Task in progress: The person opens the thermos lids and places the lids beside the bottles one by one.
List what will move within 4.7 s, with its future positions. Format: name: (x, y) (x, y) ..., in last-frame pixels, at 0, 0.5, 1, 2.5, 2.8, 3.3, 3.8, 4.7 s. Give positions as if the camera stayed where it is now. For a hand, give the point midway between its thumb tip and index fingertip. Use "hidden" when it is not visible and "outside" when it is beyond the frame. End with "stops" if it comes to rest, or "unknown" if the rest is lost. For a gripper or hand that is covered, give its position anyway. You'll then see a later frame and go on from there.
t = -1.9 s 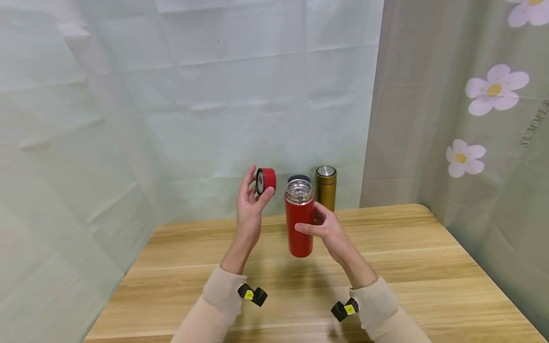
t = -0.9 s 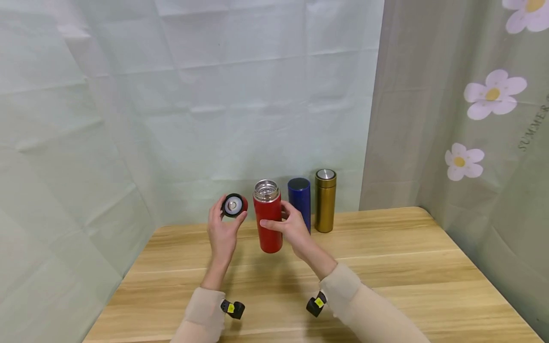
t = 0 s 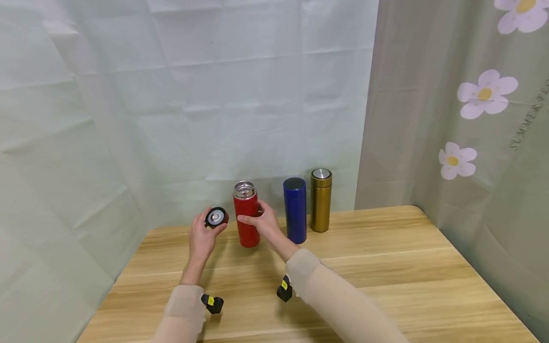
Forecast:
red thermos bottle: (247, 215) (233, 217) (230, 219) stops
red thermos lid: (216, 217) (208, 228) (208, 237) (203, 243) stops
left hand: (207, 217) (200, 228) (200, 238) (187, 201) (193, 201) (220, 205) (254, 214) (271, 221)
right hand: (234, 210) (220, 210) (218, 213) (234, 206) (238, 209) (254, 219) (278, 226) (300, 223)

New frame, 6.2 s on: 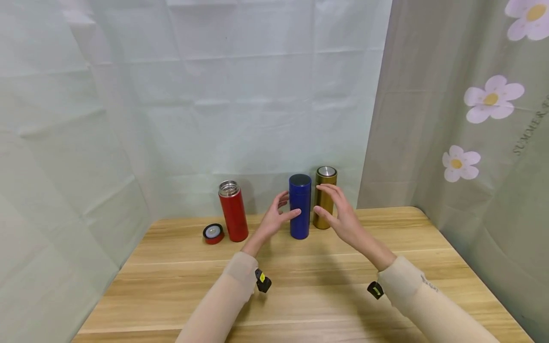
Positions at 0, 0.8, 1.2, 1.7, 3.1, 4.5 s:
blue thermos bottle: (299, 212) (300, 212) (299, 211) (295, 213) (284, 232) (285, 239)
blue thermos lid: (300, 183) (300, 183) (300, 183) (295, 183) (289, 200) (288, 205)
left hand: (284, 200) (290, 198) (291, 200) (287, 200) (283, 219) (285, 226)
right hand: (307, 198) (305, 190) (304, 191) (302, 188) (276, 199) (276, 207)

